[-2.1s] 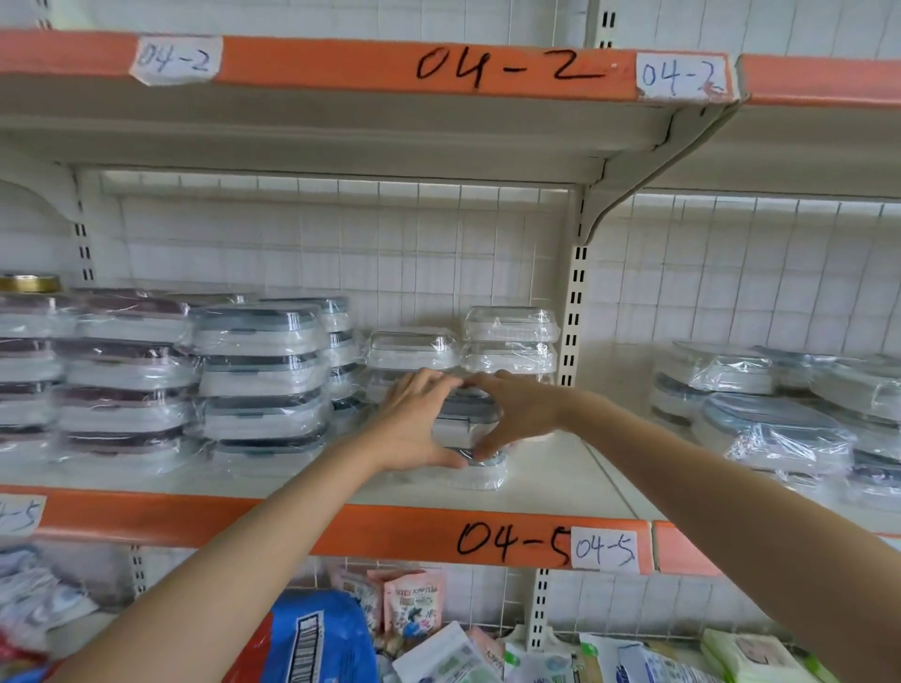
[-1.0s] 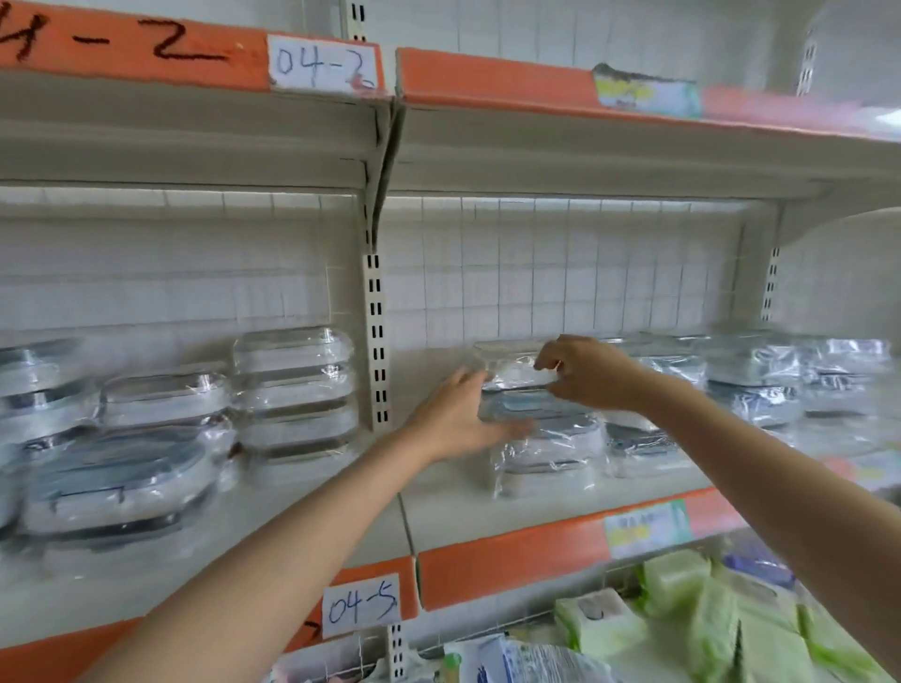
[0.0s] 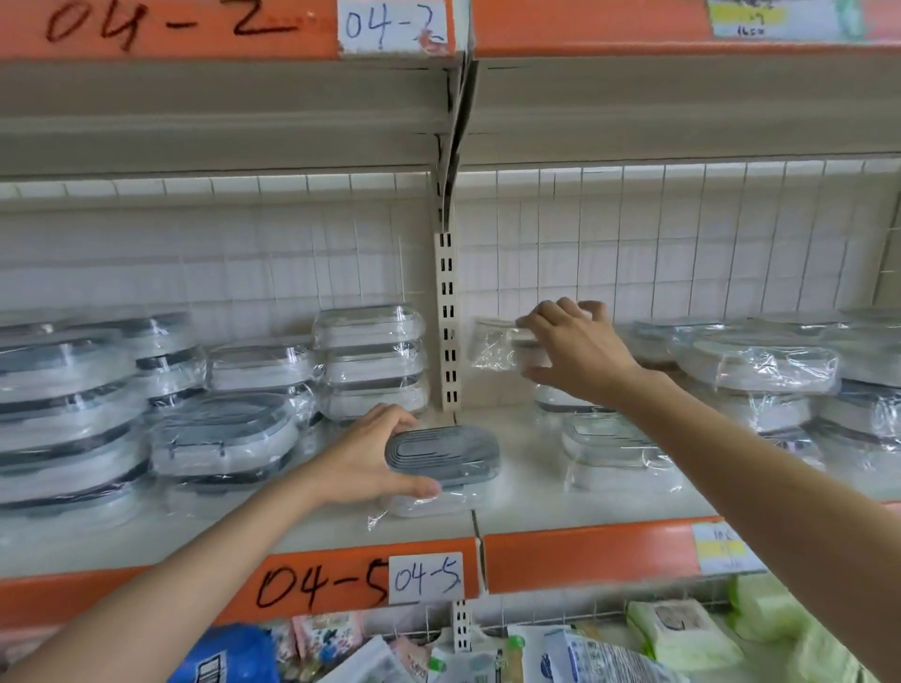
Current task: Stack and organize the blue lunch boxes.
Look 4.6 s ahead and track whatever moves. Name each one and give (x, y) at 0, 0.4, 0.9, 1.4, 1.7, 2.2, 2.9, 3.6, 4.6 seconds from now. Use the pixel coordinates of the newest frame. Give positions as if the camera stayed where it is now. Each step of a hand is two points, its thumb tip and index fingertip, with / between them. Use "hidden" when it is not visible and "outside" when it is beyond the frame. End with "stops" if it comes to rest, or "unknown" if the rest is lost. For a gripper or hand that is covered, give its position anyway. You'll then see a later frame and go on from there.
blue-lidded lunch box: (442, 468) (385, 477) (374, 470) (371, 470) (373, 470) (363, 469) stops
green-lidded lunch box: (514, 346) (469, 393) (464, 421) (476, 419) stops
blue-lidded lunch box: (570, 396) (570, 396) (570, 396) (570, 396) (570, 396) (570, 396) (550, 341) (379, 368) (206, 395)
green-lidded lunch box: (622, 453) (622, 453) (622, 453) (622, 453) (622, 453) (622, 453) (612, 455) (509, 407) (427, 419)
left hand: (444, 491)/(429, 428) (380, 499)/(377, 430) (379, 493)/(367, 439) (377, 494)/(368, 439) (410, 487)/(402, 424) (562, 434)/(536, 386) (576, 354)/(526, 321) (396, 381)/(382, 325) (229, 406)/(239, 350)
right hand: (517, 364)/(514, 312) (471, 422)/(477, 372) (477, 459)/(461, 390) (469, 443)/(463, 396) (503, 388)/(494, 345) (599, 385)/(582, 350) (599, 427)/(600, 393) (488, 430)/(488, 363) (392, 433)/(401, 372)

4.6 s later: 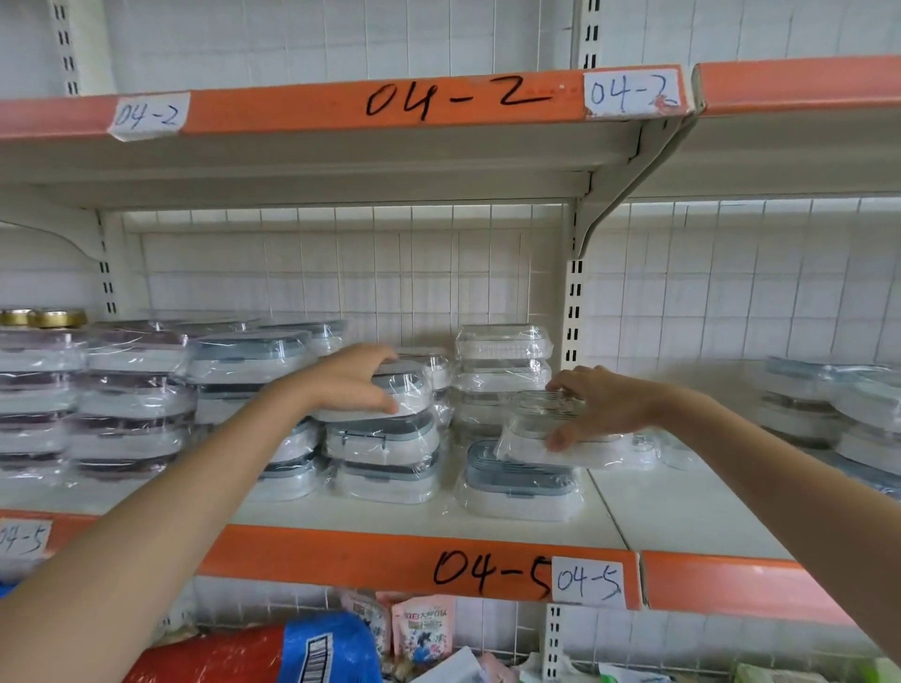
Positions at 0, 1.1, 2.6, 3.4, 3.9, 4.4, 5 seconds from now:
blue-lidded lunch box: (521, 486) (527, 470) (382, 357) (391, 355) stops
green-lidded lunch box: (605, 436) (605, 436) (605, 436) (605, 436) (631, 457) (623, 447) (620, 453)
green-lidded lunch box: (563, 434) (659, 426) (508, 472) (543, 468) stops
green-lidded lunch box: (716, 445) (716, 445) (716, 445) (716, 445) (742, 471) (708, 387) (635, 412)
left hand: (398, 403)/(401, 355) (543, 505)/(532, 417) (375, 354)/(396, 321) (603, 446)/(611, 415) (627, 478)/(620, 439) (608, 449)/(591, 390) (618, 442)/(606, 382)
right hand: (541, 442)/(539, 387) (644, 463)/(655, 379) (505, 485)/(514, 449) (694, 463)/(690, 417) (754, 487)/(748, 449) (698, 420)/(698, 352) (642, 432)/(636, 371)

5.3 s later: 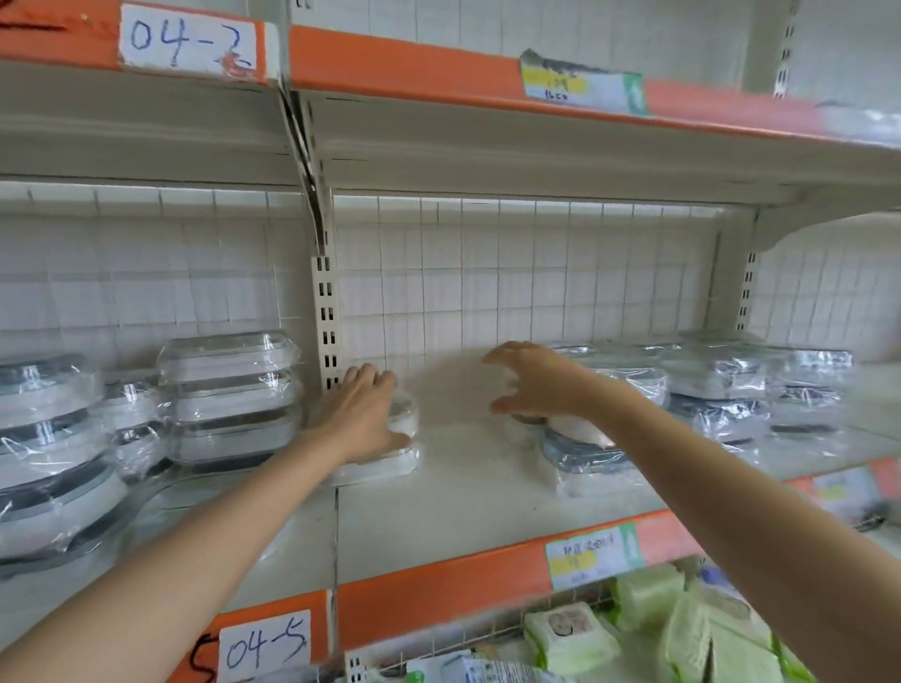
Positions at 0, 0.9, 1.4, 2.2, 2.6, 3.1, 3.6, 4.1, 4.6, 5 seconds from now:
green-lidded lunch box: (380, 418) (358, 425) stops
green-lidded lunch box: (619, 383) (510, 416) (421, 493) (401, 494) (403, 495) (351, 337) (363, 346) (356, 347) stops
green-lidded lunch box: (584, 427) (584, 427) (565, 445) (361, 377) (354, 385) stops
blue-lidded lunch box: (591, 465) (591, 465) (591, 465) (591, 465) (591, 465) (591, 465) (567, 472) (472, 497) (437, 487) (409, 505)
blue-lidded lunch box: (574, 353) (574, 353) (574, 353) (574, 353) (574, 353) (574, 353) (574, 353) (574, 353) (538, 366) (503, 383)
left hand: (414, 435)/(397, 377) (527, 435)/(494, 390) (445, 506)/(411, 445) (332, 463)/(309, 430) (394, 521)/(379, 456) (350, 360)/(325, 318) (350, 340)/(358, 317) (471, 451)/(460, 418) (487, 516)/(483, 442) (458, 399)/(438, 403)
right hand: (485, 404)/(479, 350) (617, 431)/(586, 355) (563, 471)/(548, 410) (367, 401)/(391, 351) (372, 396)/(376, 351) (436, 394)/(435, 361) (517, 430)/(517, 426) (483, 478)/(473, 427) (555, 388)/(544, 336) (503, 401)/(500, 353)

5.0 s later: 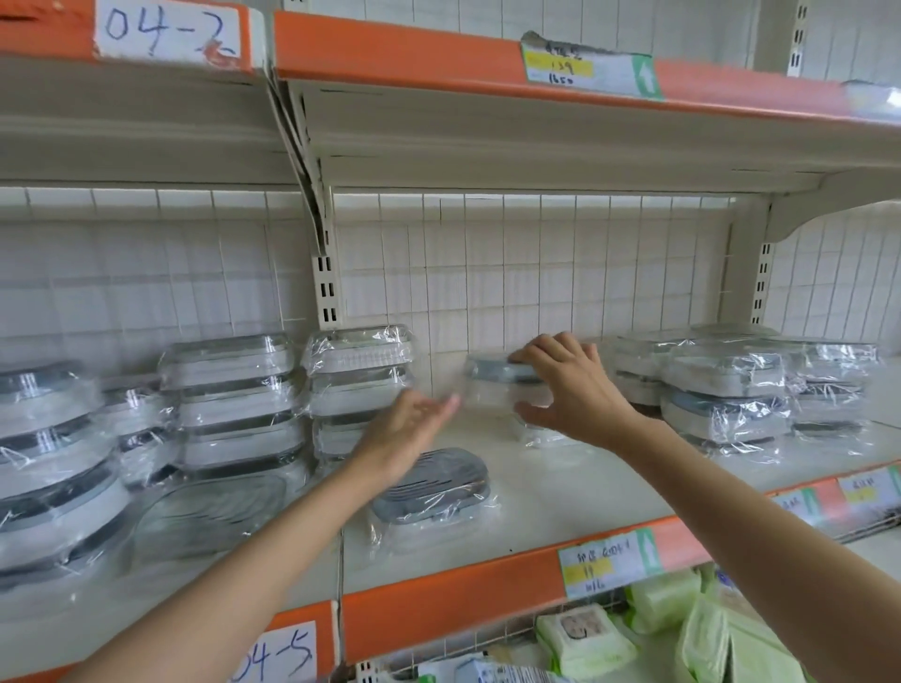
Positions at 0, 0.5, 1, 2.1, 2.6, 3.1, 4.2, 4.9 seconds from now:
blue-lidded lunch box: (510, 383) (413, 460) (370, 462) (391, 464) (384, 467) (347, 465) stops
pale-lidded lunch box: (553, 399) (553, 399) (553, 399) (513, 413) (506, 474) (395, 405) (87, 316) (76, 358)
left hand: (463, 401)/(443, 404) (338, 440)/(352, 428) (298, 435)/(305, 424) (421, 476)/(438, 419) (392, 481)/(411, 437) (371, 421)/(365, 343) (9, 387)/(39, 365) (15, 396)/(36, 363)
right hand: (510, 401)/(506, 352) (432, 478)/(407, 427) (396, 514)/(376, 422) (504, 439)/(497, 390) (503, 510)/(484, 433) (393, 429)/(411, 361) (108, 319)/(154, 288) (76, 354)/(96, 342)

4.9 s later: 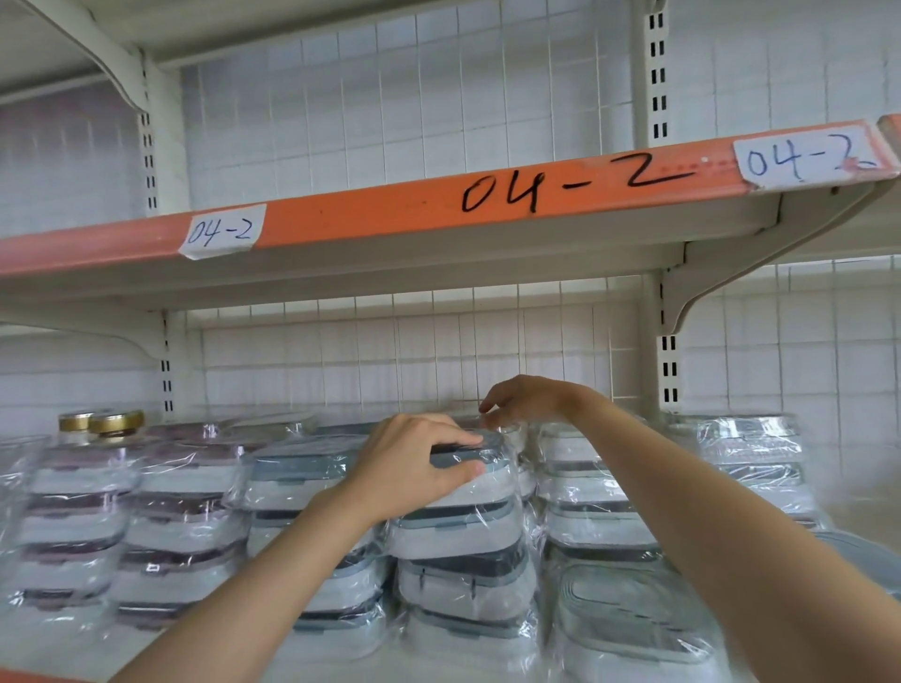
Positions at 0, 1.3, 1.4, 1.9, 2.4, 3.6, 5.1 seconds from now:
blue-lidded lunch box: (862, 563) (855, 603) (856, 603) (800, 587) stops
green-lidded lunch box: outside outside outside outside outside (896, 532) (620, 588)
green-lidded lunch box: outside outside outside outside outside outside (628, 516)
left hand: (489, 461)/(487, 432) outside outside outside outside outside/(866, 462) (630, 526)/(641, 498)
right hand: (477, 422)/(478, 411) outside outside outside outside outside (684, 484)/(663, 467)

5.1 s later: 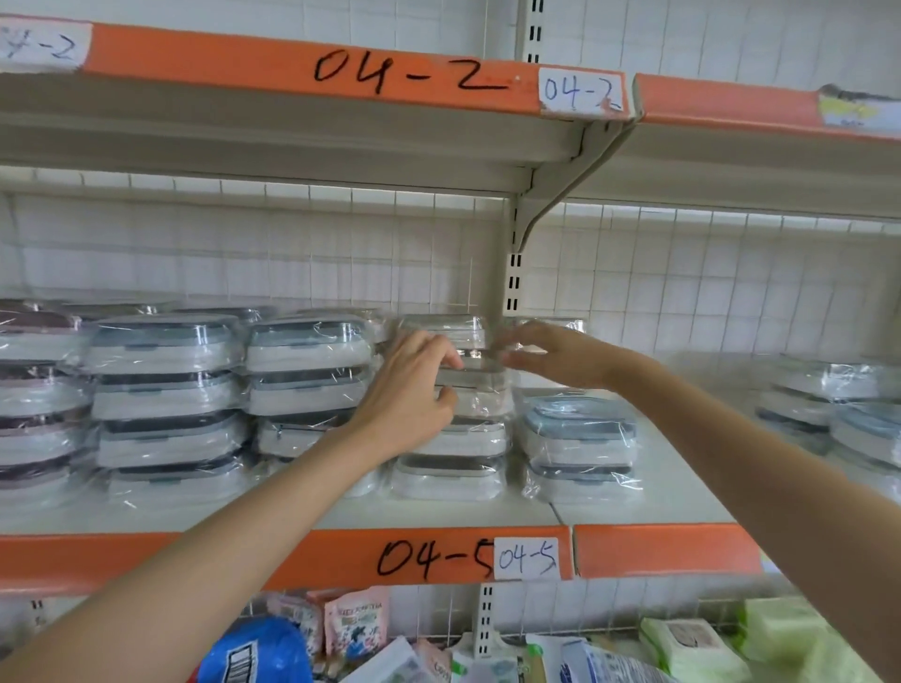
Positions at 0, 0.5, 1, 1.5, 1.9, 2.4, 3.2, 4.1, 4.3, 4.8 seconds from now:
blue-lidded lunch box: (869, 430) (869, 430) (869, 430) (869, 430) outside (894, 428) (742, 413) (584, 390) stops
green-lidded lunch box: outside outside outside outside outside outside (845, 471) (719, 375) (689, 351) (497, 331)
left hand: (451, 382)/(462, 363) (634, 441)/(628, 411) (688, 431)/(663, 393) (674, 434)/(662, 428) (710, 440)/(697, 430) (778, 437)/(755, 421) (779, 435)/(726, 385) (594, 399)/(576, 359) (586, 391)/(556, 363) (443, 383)/(454, 395)
right hand: (495, 356)/(488, 348) (650, 413)/(643, 411) (711, 442)/(703, 430) (726, 438)/(705, 432) (794, 398)/(779, 381) (843, 422)/(822, 394) (862, 472)/(825, 418) (717, 379)/(708, 348) (689, 359)/(678, 326) (484, 342)/(490, 306)

